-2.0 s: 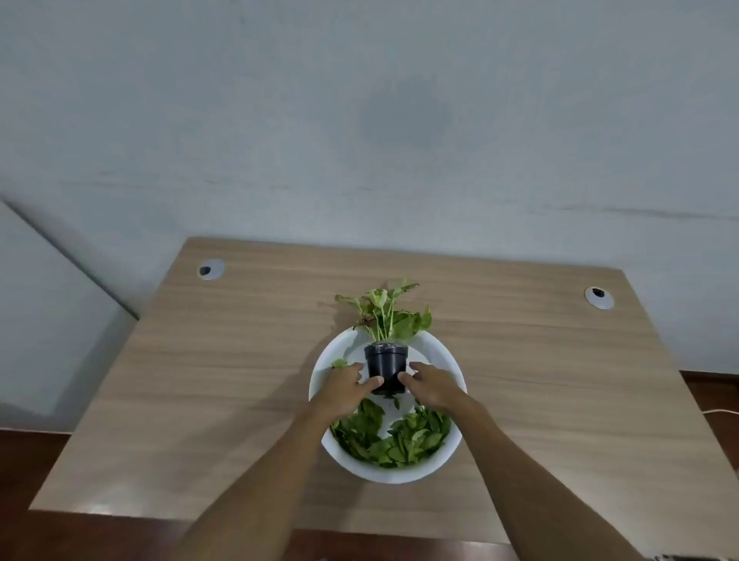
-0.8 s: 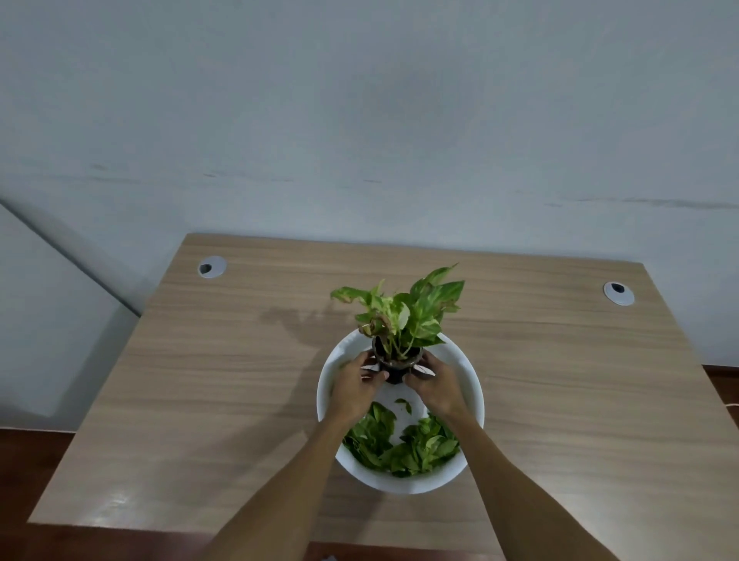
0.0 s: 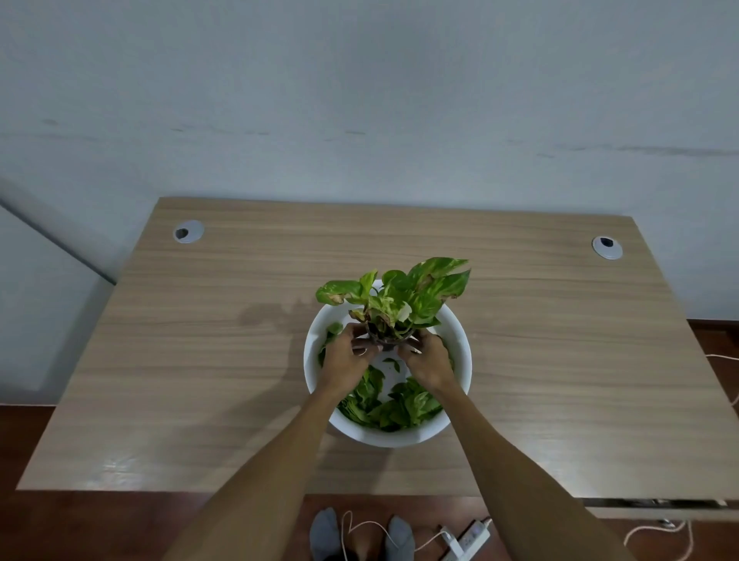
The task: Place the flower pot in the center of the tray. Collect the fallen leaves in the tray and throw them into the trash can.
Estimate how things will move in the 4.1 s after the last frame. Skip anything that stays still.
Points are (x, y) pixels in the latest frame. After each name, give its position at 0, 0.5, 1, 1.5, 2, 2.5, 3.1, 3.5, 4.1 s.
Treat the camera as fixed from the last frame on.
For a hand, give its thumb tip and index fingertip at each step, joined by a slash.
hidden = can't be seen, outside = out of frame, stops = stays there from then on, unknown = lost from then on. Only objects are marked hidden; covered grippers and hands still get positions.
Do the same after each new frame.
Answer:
leafy plant in small black pot: (388, 322) (390, 326) (386, 343) stops
large bunch of loose green leaves: (388, 406) (388, 406) (388, 406) (385, 404) (378, 410) (377, 401) (366, 403) (370, 405) (380, 396)
left hand: (379, 347)/(372, 331) (378, 347)/(372, 334) (346, 349)/(354, 332) (351, 355)/(347, 323) (351, 368)/(354, 368) (346, 367)/(343, 330) (338, 372)/(343, 368) (338, 380)/(342, 355) (332, 366)/(350, 364)
right hand: (401, 348)/(399, 335) (401, 349)/(398, 335) (433, 347)/(422, 334) (420, 373)/(418, 345) (411, 381)/(394, 381) (403, 379)/(406, 363) (379, 391)/(376, 364) (393, 394)/(389, 367) (355, 428)/(340, 403)

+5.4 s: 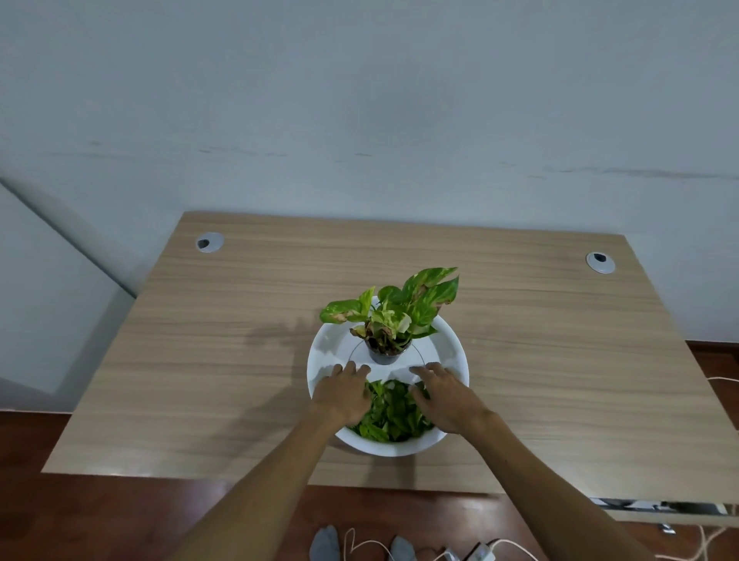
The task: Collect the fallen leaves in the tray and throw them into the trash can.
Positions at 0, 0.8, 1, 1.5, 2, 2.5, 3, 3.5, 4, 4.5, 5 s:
left hand: (367, 388)/(364, 367) (372, 406)/(362, 403) (376, 412)/(370, 419) (358, 382)/(346, 370) (376, 399)/(372, 408) (370, 412)/(365, 403) (372, 440)/(368, 392) (368, 432)/(373, 371) (374, 437)/(372, 403) (379, 430)/(374, 411) (379, 421)/(377, 409)
right hand: (413, 386)/(412, 368) (406, 394)/(403, 397) (397, 398)/(410, 413) (405, 390)/(404, 392) (403, 389)/(408, 401) (387, 426)/(391, 405) (391, 441)/(388, 403) (388, 438)/(381, 393) (386, 441)/(384, 403) (390, 434)/(382, 417) (389, 420)/(385, 412)

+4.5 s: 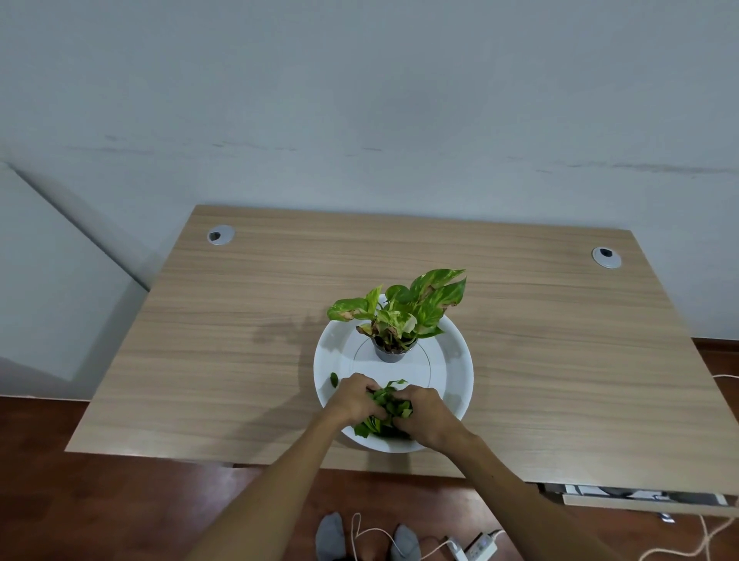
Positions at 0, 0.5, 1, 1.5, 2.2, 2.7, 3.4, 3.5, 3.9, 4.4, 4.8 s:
large bunch of loose green leaves: (388, 408) (387, 401) (390, 384) (390, 381) (382, 389) (356, 367) (197, 366) (175, 368) (113, 378) (150, 394) (182, 412)
left hand: (386, 416)/(381, 398) (385, 407)/(384, 396) (392, 394)/(388, 384) (399, 395)/(392, 385) (391, 396)/(377, 385) (345, 378)/(338, 365) (98, 388)/(101, 374) (70, 389)/(73, 377) outside (61, 386)/(62, 382) (113, 400)/(116, 396)
right hand: (396, 420)/(389, 404) (395, 406)/(392, 399) (401, 393)/(397, 385) (406, 395)/(399, 386) (397, 395)/(391, 388) (355, 380)/(349, 372) (112, 390)/(104, 382) (81, 389)/(73, 381) (3, 381)/outside (59, 376)/(61, 374) (123, 387)/(119, 395)

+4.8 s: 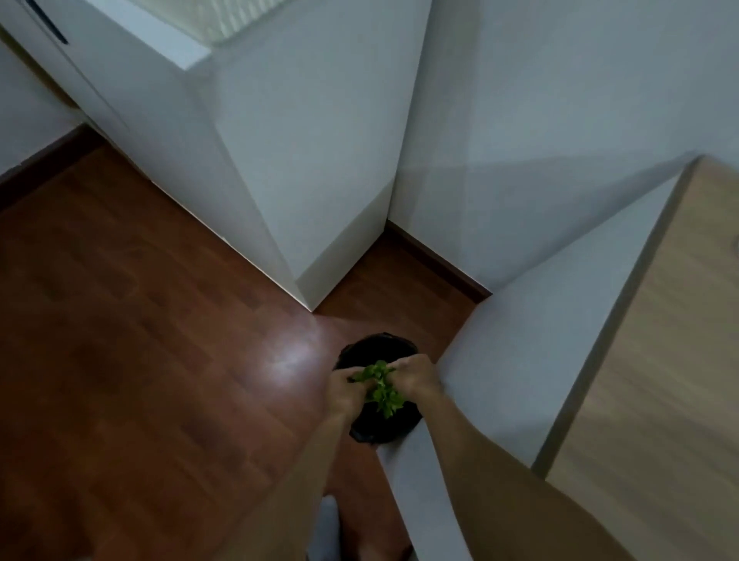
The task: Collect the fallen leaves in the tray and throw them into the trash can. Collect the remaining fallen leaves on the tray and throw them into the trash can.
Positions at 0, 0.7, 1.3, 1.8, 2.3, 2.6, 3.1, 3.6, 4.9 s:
left hand: (374, 384)/(378, 381) (373, 387)/(386, 380) (363, 397)/(371, 379) (354, 365)/(362, 370) (377, 378)/(394, 386) (544, 472)/(528, 455) outside outside outside
right hand: (393, 375)/(387, 386) (396, 369)/(399, 357) (407, 361)/(412, 369) (403, 349)/(411, 362) (501, 394)/(474, 389) outside/(671, 497) unknown

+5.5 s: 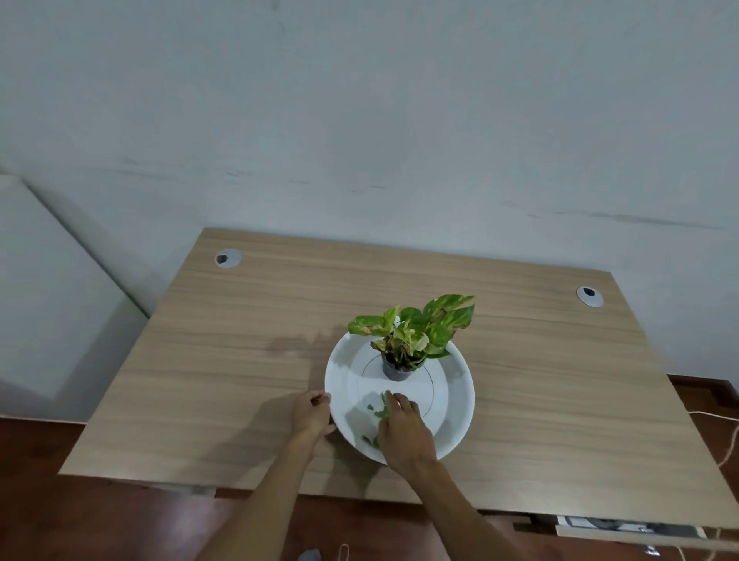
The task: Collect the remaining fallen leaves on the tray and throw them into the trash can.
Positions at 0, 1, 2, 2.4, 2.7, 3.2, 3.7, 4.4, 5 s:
small bunch of loose green leaves: (378, 428) (410, 436) (375, 437) (391, 442) (391, 433) (377, 437) (375, 440) (342, 398) (336, 403)
left hand: (327, 397)/(328, 395) (340, 408)/(335, 412) (340, 411)/(336, 412) (340, 410)/(336, 412) (340, 411)/(336, 412) (340, 411)/(337, 413) (341, 413)/(338, 415) (341, 377)/(364, 363) (335, 375)/(349, 360)
right hand: (387, 419)/(389, 391) (369, 448)/(365, 435) (382, 429)/(378, 412) (397, 431)/(394, 423) (376, 440)/(398, 412) (393, 446)/(384, 449) (393, 441)/(381, 444) (354, 394)/(337, 392) (340, 386)/(324, 376)

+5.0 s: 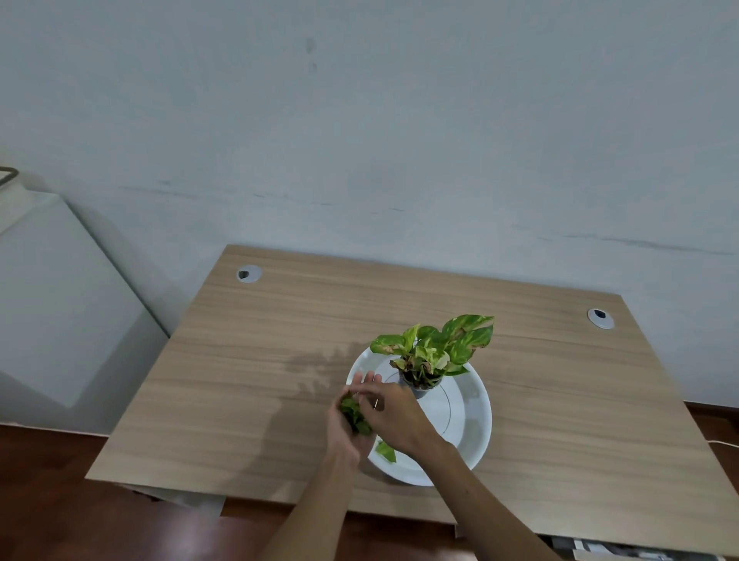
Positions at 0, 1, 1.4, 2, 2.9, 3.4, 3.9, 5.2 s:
small bunch of loose green leaves: (354, 415) (344, 425) (345, 424) (346, 425) (347, 423) (341, 423) (240, 448) (103, 436)
left hand: (355, 388)/(368, 373) (342, 400)/(357, 387) (343, 398)/(359, 387) (345, 399)/(361, 390) (343, 397)/(359, 384) (342, 394)/(356, 381) (234, 425)/(246, 405) (94, 423)/(110, 411)
right hand: (362, 397)/(346, 387) (392, 456)/(379, 433) (385, 457)/(381, 440) (400, 459)/(371, 432) (372, 416)/(364, 413) (341, 401)/(339, 407) (303, 431)/(293, 402) (148, 392)/(165, 357)

